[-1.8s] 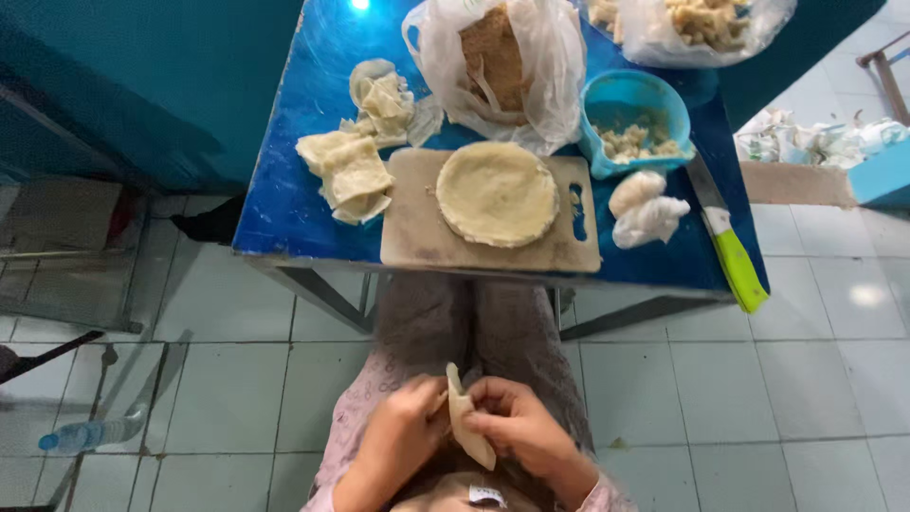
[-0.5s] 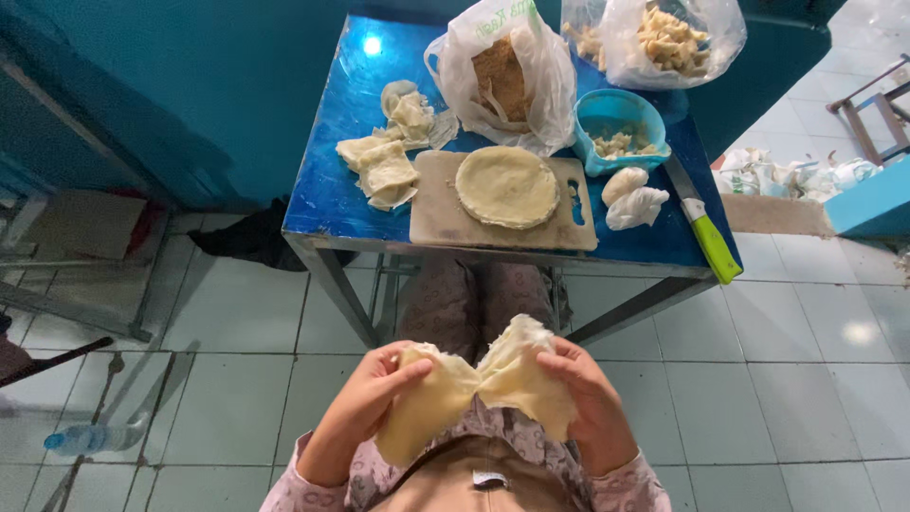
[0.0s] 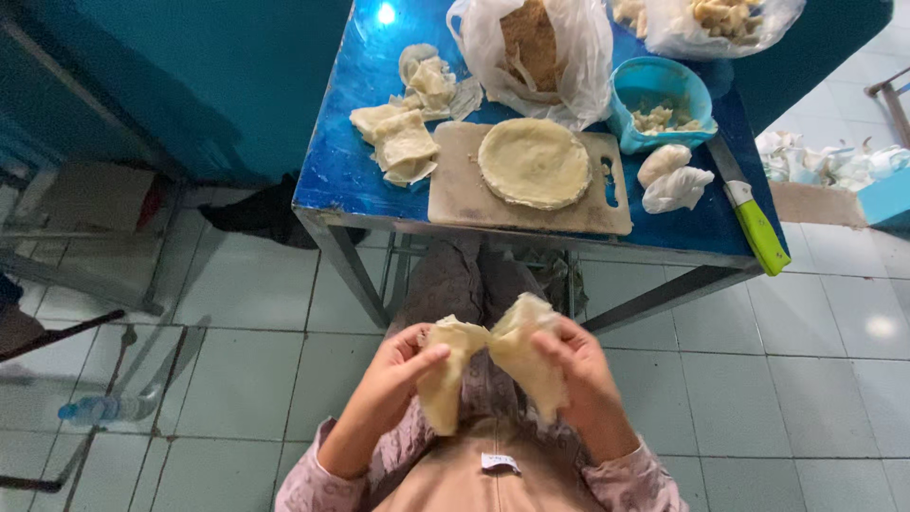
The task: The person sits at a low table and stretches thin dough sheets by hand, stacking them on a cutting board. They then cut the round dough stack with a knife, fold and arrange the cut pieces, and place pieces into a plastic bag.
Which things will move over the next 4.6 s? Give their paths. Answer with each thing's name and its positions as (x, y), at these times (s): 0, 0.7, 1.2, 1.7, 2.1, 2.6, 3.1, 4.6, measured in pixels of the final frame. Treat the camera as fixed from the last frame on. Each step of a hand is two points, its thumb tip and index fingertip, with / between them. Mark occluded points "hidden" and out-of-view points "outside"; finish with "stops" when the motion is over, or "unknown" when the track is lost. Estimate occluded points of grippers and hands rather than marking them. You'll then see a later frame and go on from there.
thin round dough sheet: (446, 370) hidden hidden hidden (484, 351) (319, 221) (413, 164) (549, 188)
thin round dough sheet: (529, 353) (480, 368) (493, 351) (499, 373) (516, 338) (542, 191) (417, 49) (429, 40)
left hand: (442, 345)/(452, 337) (441, 338)/(480, 336) (504, 412)/(508, 378) (491, 384)/(481, 389) (470, 351)/(486, 336) (255, 198)/(281, 180) (416, 123)/(417, 108) (504, 114)/(505, 111)
right hand: (538, 335)/(525, 325) (524, 410)/(506, 394) (504, 402)/(519, 362) (537, 382)/(526, 375) (534, 339)/(516, 318) (588, 159)/(575, 136) (444, 69)/(430, 70) (589, 139)/(589, 132)

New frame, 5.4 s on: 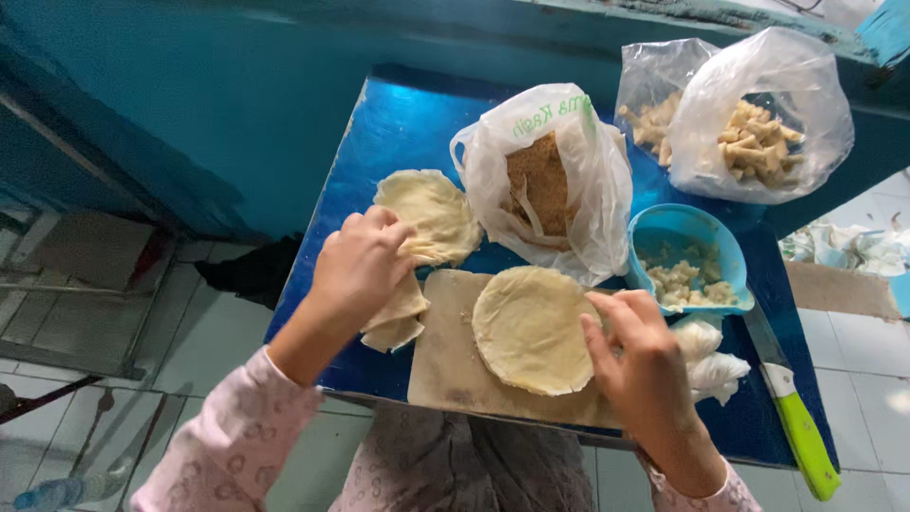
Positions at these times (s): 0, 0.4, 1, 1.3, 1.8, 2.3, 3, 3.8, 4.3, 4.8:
thin round dough sheet: (429, 218) (444, 221) (453, 220) (455, 210) (442, 229) (455, 223) (448, 250) (419, 205) (368, 196) (290, 210)
thin round dough sheet: hidden hidden hidden hidden hidden hidden hidden (452, 245) (482, 254) (469, 155)
left hand: (411, 259)/(412, 243) (424, 209)/(423, 205) (434, 226)/(416, 181) (424, 223)/(411, 173) (402, 203)/(410, 201) (382, 207)/(391, 208) (425, 234)/(425, 231) (388, 205)/(407, 204) (307, 185)/(330, 187) (259, 177)/(280, 193)
right hand: (586, 324)/(591, 295) (476, 226)/(479, 182) (458, 167)/(447, 166) (462, 155)/(453, 152) (448, 184)/(439, 188) (486, 185)/(479, 173) (438, 215)/(441, 217) (462, 186)/(440, 164) (467, 186)/(466, 183) (447, 139)/(446, 142)

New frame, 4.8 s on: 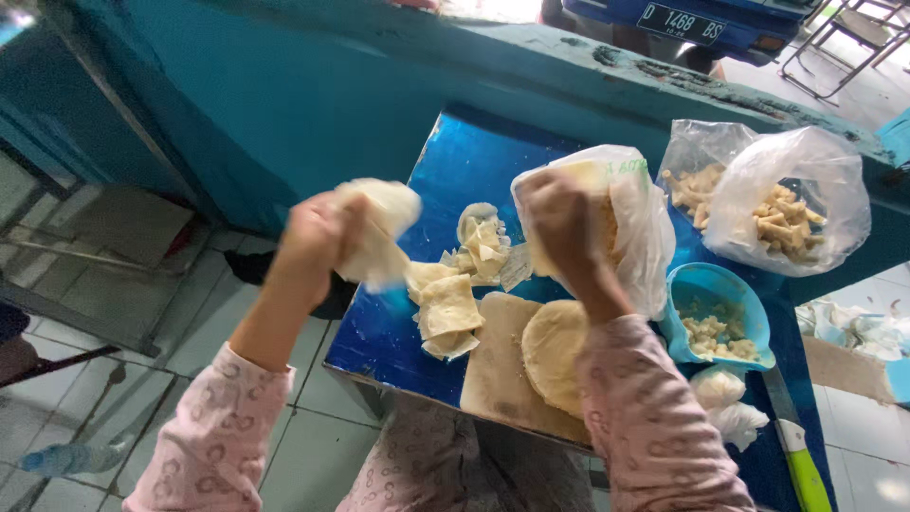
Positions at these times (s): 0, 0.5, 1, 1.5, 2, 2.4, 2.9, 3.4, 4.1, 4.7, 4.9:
thin round dough sheet: (374, 228) (496, 258) (496, 258) (496, 258) (496, 258) (496, 258) (496, 258) (480, 254) (500, 292) (547, 343) (555, 350)
thin round dough sheet: (547, 206) (603, 359) (630, 382) (594, 362) (592, 364) (610, 376) (582, 366) (608, 337) stops
left hand: (359, 197)/(369, 211) (552, 317)/(545, 319) (564, 355)/(564, 353) (559, 325)/(557, 320) (557, 329)/(552, 325) (568, 359)/(558, 356) (543, 329)/(533, 332) (475, 317)/(472, 302) (479, 278)/(496, 276) (545, 371)/(534, 357) (558, 385)/(551, 377)
right hand: (524, 187)/(520, 189) (629, 310)/(618, 318) (670, 380)/(662, 376) (616, 351)/(621, 347) (612, 352)/(621, 352) (641, 396)/(641, 391) (618, 353)/(622, 347) (519, 285)/(509, 275) (539, 246)/(538, 239) (570, 381)/(563, 375) (580, 389)/(562, 390)

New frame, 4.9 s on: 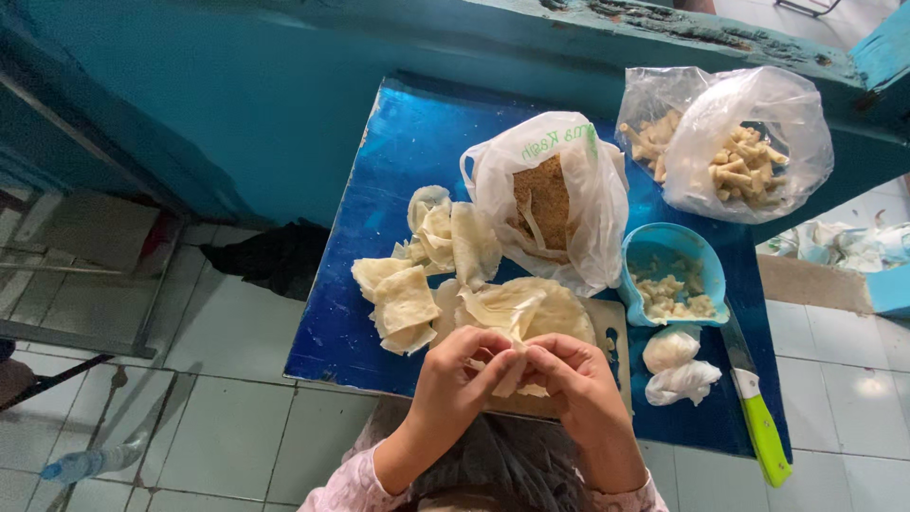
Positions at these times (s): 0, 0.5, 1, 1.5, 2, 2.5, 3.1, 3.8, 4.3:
thin round dough sheet: (505, 324) (504, 326) (494, 321) (492, 321) (497, 333) (491, 331) (491, 328) (499, 335) (486, 335)
left hand: (510, 357)/(505, 348) (502, 351)/(500, 344) (503, 361)/(496, 352) (496, 354)/(493, 344) (478, 335)/(473, 329) (476, 325)/(479, 319) (492, 335)/(483, 301) (462, 321)/(467, 311) (466, 314)/(464, 307)
right hand: (538, 354)/(522, 355) (529, 357)/(524, 353) (521, 354)/(508, 357) (513, 358)/(502, 359) (524, 344)/(524, 341) (517, 342)/(516, 322) (507, 342)/(509, 328) (528, 321)/(522, 317) (514, 336)/(519, 311)

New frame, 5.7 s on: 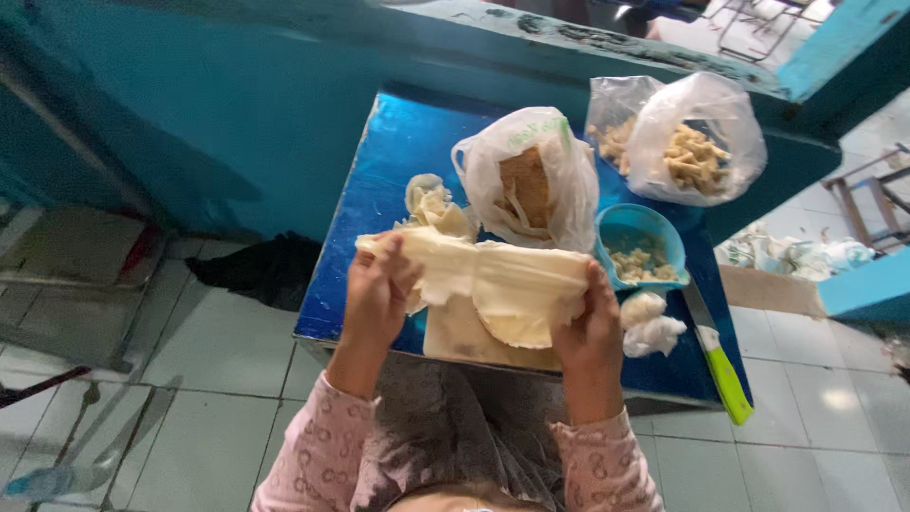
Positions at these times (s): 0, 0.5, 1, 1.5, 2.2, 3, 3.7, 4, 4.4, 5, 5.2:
thin round dough sheet: (424, 265) (451, 244) (432, 246) (432, 246) (432, 246) (434, 230) (494, 222) (476, 221) (481, 214) (476, 233) (475, 223)
thin round dough sheet: (533, 282) (606, 404) (544, 378) (535, 316) (531, 285) (521, 283) stops
left hand: (391, 244)/(396, 240) (459, 218)/(438, 196) (517, 371)/(522, 366) (512, 317)/(509, 318) (486, 324)/(497, 317) (432, 190)/(444, 195) (489, 247)/(482, 215) (455, 237)/(470, 221) (449, 214)/(457, 191) (475, 241)/(485, 239) (474, 243)/(477, 240)
right hand: (582, 278)/(575, 270) (634, 362)/(621, 343) (575, 356)/(561, 323) (571, 340)/(568, 327) (567, 344)/(566, 330) (523, 251)/(516, 237) (519, 215)/(509, 209) (489, 238)/(486, 202) (511, 233)/(516, 221) (505, 222)/(513, 207) (491, 237)/(497, 227)

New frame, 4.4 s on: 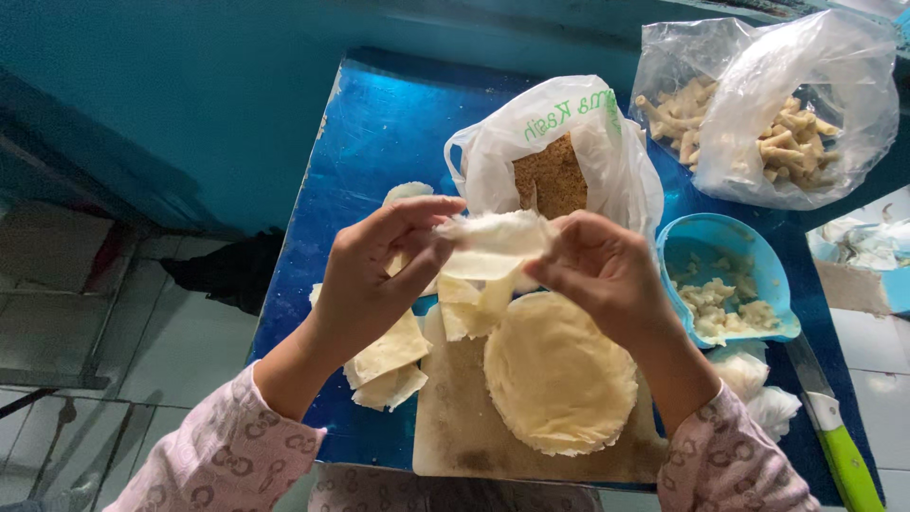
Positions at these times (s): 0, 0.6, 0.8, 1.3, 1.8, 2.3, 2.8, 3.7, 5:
thin round dough sheet: (492, 246) (484, 274) (483, 257) (458, 252) (462, 246) (454, 255) (381, 216) (573, 382) (563, 368)
left hand: (441, 249)/(453, 213) (483, 287)/(497, 279) (480, 287)/(486, 279) (449, 257)/(472, 243) (439, 249)/(463, 234) (439, 255)/(469, 225) (350, 215)/(398, 172) (535, 356)/(568, 282) (519, 424)/(539, 417)
right hand: (538, 269)/(544, 250) (528, 258)/(540, 232) (507, 278)/(516, 261) (557, 234)/(538, 236) (568, 230)/(554, 232) (488, 282)/(498, 261) (519, 254)/(518, 247) (597, 326)/(589, 304) (621, 419)/(615, 402)

